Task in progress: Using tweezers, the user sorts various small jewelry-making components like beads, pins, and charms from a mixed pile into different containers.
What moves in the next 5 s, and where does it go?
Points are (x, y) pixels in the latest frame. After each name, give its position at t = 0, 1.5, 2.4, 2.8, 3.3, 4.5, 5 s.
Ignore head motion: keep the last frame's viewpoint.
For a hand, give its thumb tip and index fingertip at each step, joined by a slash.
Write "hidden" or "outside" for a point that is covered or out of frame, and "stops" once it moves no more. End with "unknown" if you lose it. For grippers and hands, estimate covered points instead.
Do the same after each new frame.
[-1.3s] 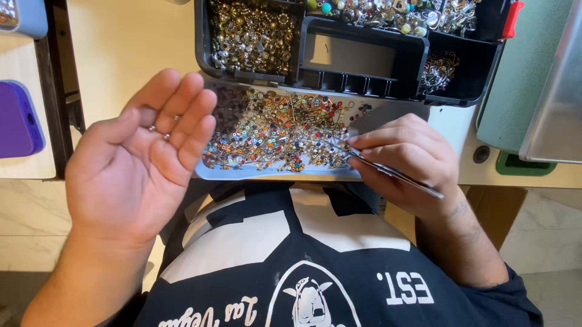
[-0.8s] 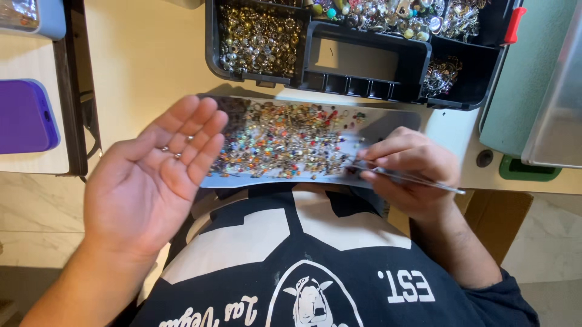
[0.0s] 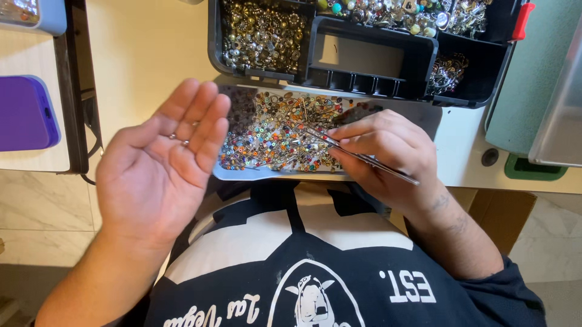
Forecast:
metal tweezers: (356, 154) (379, 154) (344, 149) (363, 151) (362, 157) (304, 184) (315, 169)
few small silver beads: (185, 134) (181, 147) (151, 138) (153, 139) (158, 138) (156, 134) (159, 128)
left hand: (160, 124)/(191, 87) (147, 137)/(200, 104) (127, 129)/(148, 98) (126, 129)/(154, 102) (129, 127)/(159, 101) (127, 123)/(159, 99) (131, 117)/(166, 84)
right hand: (331, 151)/(346, 151) (339, 145)/(359, 145) (315, 148)/(331, 144) (335, 138)/(351, 144) (331, 150)/(350, 154) (278, 187)/(276, 176) (293, 166)/(285, 159)

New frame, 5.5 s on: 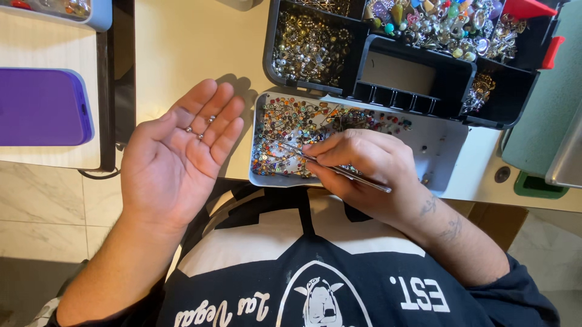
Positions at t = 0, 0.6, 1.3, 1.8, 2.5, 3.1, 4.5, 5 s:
metal tweezers: (333, 167) (325, 165) (404, 190) (405, 198) (506, 189) (474, 177) (400, 188) (417, 184)
few small silver beads: (200, 129) (200, 132) (219, 155) (288, 164) (263, 157) (251, 139) (218, 130) (216, 132)
left hand: (177, 117)/(210, 87) (175, 119)/(212, 91) (198, 142)/(242, 118) (276, 146)/(323, 127) (244, 138)/(272, 133) (226, 128)/(258, 96) (187, 118)/(223, 83) (186, 122)/(224, 84)
right hand: (306, 171)/(323, 166) (303, 170)/(319, 166) (365, 181)/(394, 179) (373, 201)/(405, 197) (482, 191)/(507, 171) (447, 167)/(463, 169) (387, 195)/(395, 188) (394, 181)/(406, 176)

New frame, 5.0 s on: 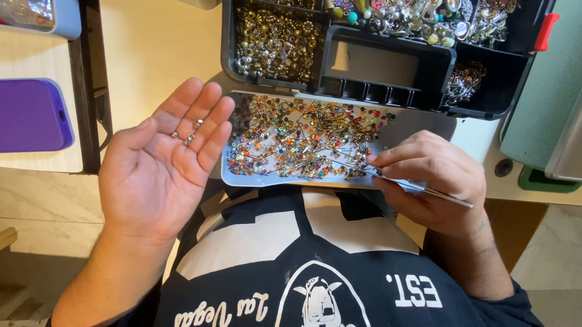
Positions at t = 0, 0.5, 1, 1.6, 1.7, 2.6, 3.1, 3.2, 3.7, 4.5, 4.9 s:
metal tweezers: (397, 181) (393, 178) (411, 176) (419, 179) (426, 177) (358, 140) (347, 131) (362, 131) (382, 139) (373, 155) (359, 144)
few small silver beads: (188, 134) (183, 62) hidden hidden hidden hidden hidden hidden hidden hidden hidden
left hand: (154, 125)/(195, 85) (118, 37)/outside outside (305, 142)/(360, 26) (313, 142)/(354, 22) (158, 95)/(179, 66) (162, 99)/(185, 69) (163, 98)/(186, 71) (170, 99)/(195, 77) (155, 126)/(179, 106) (168, 130)/(193, 111)
right hand: (374, 178)/(386, 173) (368, 177)/(380, 169) (382, 173)/(397, 167) (388, 175)/(406, 169) (398, 174)/(410, 164) (333, 134)/(342, 134) (325, 127)/(336, 124) (334, 128)/(347, 123) (360, 141)/(383, 135) (350, 152)/(363, 152) (337, 133)/(346, 137)

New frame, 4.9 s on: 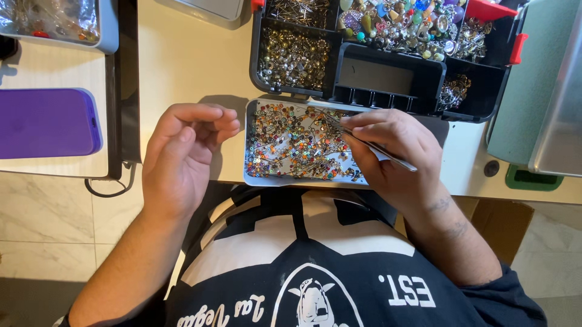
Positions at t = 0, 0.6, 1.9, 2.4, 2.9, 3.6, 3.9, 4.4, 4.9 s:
metal tweezers: (368, 144) (401, 144) (417, 157) (365, 149) (331, 141) (328, 147) (306, 158) (348, 143) (316, 139)
small gold bead: hidden hidden hidden hidden (208, 130) (218, 136) stops
small red bead: hidden hidden hidden hidden hidden (249, 121) (238, 122) (220, 124) (220, 127)
left hand: (193, 133)/(215, 117) (180, 143)/(206, 132) (181, 133)/(165, 88) (184, 145)/(158, 99) (185, 116)/(204, 75) (199, 117)/(225, 86) (199, 116)/(226, 89) (194, 115)/(218, 85) (196, 118)/(221, 88)
right hand: (347, 134)/(356, 137) (375, 144)/(401, 134) (405, 160)/(385, 148) (333, 147)/(343, 132) (300, 130)/(315, 132) (300, 145)/(320, 142) (272, 151)/(285, 146) (306, 129)/(320, 130) (292, 133)/(301, 133)

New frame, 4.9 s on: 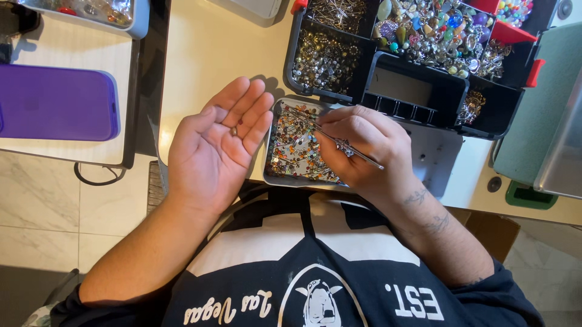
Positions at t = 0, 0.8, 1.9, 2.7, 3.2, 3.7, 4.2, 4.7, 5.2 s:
metal tweezers: (338, 143) (338, 169) (393, 186) (427, 199) (404, 195) (395, 190) (380, 186) (424, 186) (400, 198)
light blue tray of mixed beads: (362, 147) (362, 147) (362, 147) (331, 145) (309, 140) (300, 141) (285, 139) stops
small gold bead: (234, 132) (226, 139) (244, 155) (230, 149) (202, 147) (218, 154) (228, 152) (274, 159) (278, 159)
small red bead: (240, 123) (234, 129) (254, 146) (237, 139) (209, 134) (226, 141) (236, 139) (284, 149) (288, 149)
small red bead: hidden (242, 135) (261, 153) (245, 146) (217, 141) (234, 148) (244, 147) (290, 158) (294, 159)
left hand: (217, 111)/(244, 84) (212, 118)/(239, 93) (229, 131)/(267, 111) (205, 127)/(238, 103) (169, 123)/(202, 93) (186, 129)/(222, 101) (198, 126)/(233, 101) (256, 135)/(294, 117) (262, 133)/(299, 118)
right hand: (314, 135)/(324, 135) (318, 165)/(329, 163) (358, 176)/(375, 169) (403, 201)/(412, 196) (386, 202)/(395, 200) (380, 197)/(386, 192) (374, 199)/(370, 188) (401, 190)/(416, 179) (382, 194)/(394, 193)

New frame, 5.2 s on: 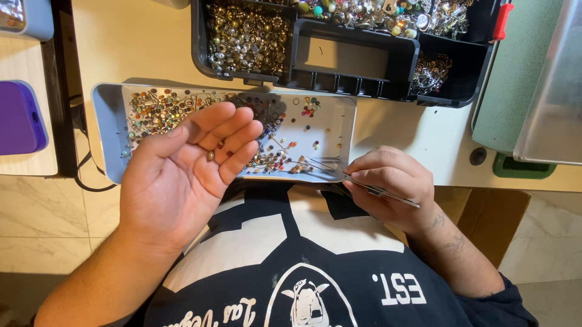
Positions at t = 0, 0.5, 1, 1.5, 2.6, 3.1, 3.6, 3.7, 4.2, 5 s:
metal tweezers: (364, 184) (361, 182) (358, 173) (363, 181) (362, 173) (383, 164) (372, 158) (374, 159) (384, 171) (377, 172)
small gold bead: (211, 156) (248, 161) (222, 152) (239, 156) (251, 157) (218, 145) (225, 146) (225, 146) (252, 148) (243, 149)
small red bead: (221, 144) (261, 150) hidden hidden hidden hidden hidden hidden hidden hidden
small red bead: (230, 154) (266, 161) (262, 158) (258, 155) (268, 158) (254, 153) (240, 147) (240, 146) (267, 151) (258, 151)
small dark blue bead: (307, 128) (307, 128) (307, 128) (307, 128) (307, 128) (307, 128) (311, 130) (312, 130) (306, 134) (276, 142)
left hand: (187, 131)/(229, 109) (237, 133)/(282, 116) (203, 124)/(242, 112) (230, 131)/(276, 114) (248, 131)/(292, 119) (198, 121)/(227, 115) (207, 123)/(245, 112) (208, 123)/(245, 110) (245, 124)/(286, 109) (231, 121)/(271, 113)
right hand: (346, 181)/(356, 180) (344, 184)/(356, 174) (340, 173)/(353, 169) (347, 181)/(365, 177) (348, 176)/(364, 169) (364, 160)/(376, 158) (353, 152)/(366, 152) (355, 153)/(367, 154) (367, 172)/(384, 166) (360, 168)/(371, 169)

